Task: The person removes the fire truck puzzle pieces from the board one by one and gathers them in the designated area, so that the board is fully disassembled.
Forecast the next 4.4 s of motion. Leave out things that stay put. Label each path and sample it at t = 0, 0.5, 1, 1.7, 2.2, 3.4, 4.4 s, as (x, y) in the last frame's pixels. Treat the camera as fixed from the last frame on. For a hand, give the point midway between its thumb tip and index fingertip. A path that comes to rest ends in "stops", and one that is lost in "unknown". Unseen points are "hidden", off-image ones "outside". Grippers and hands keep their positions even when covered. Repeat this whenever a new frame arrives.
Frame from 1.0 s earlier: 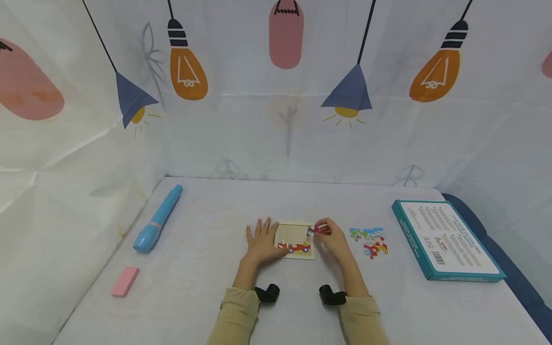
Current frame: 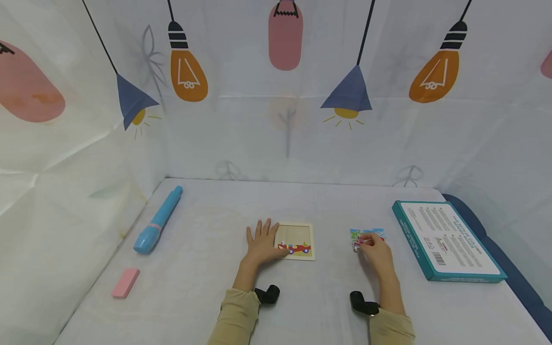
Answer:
red and yellow corner puzzle piece with wheel: (305, 251) (305, 251) (305, 251) (305, 251) (305, 249) (352, 251) (387, 273)
right hand: (366, 246) (367, 247) (348, 237) (314, 244) (306, 252) (358, 251) (393, 271)

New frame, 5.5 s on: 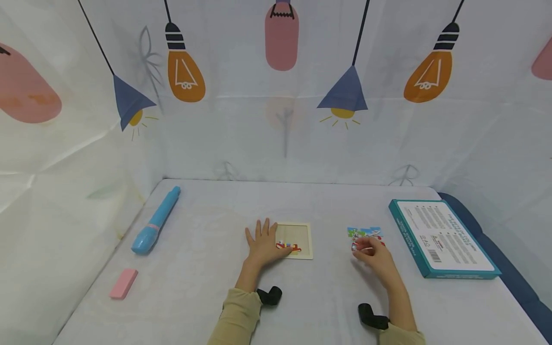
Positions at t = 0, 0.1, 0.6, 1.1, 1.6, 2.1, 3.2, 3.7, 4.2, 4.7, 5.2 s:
red puzzle piece with blue wheel: (294, 249) (294, 249) (294, 249) (294, 249) (291, 250) (294, 248) (358, 254) (367, 257) stops
right hand: (357, 249) (352, 248) (333, 243) (309, 247) (294, 254) (299, 250) (367, 256) (378, 260) (352, 241) (324, 238) (308, 238)

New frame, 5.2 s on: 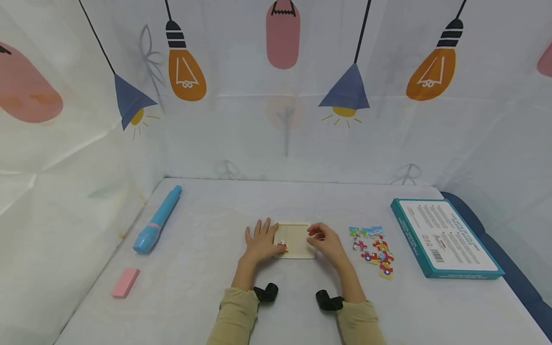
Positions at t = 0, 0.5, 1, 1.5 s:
red, white and yellow corner puzzle piece: (283, 248) (282, 247) (283, 247) (321, 244)
right hand: (309, 238) (285, 249) (284, 246) (324, 241)

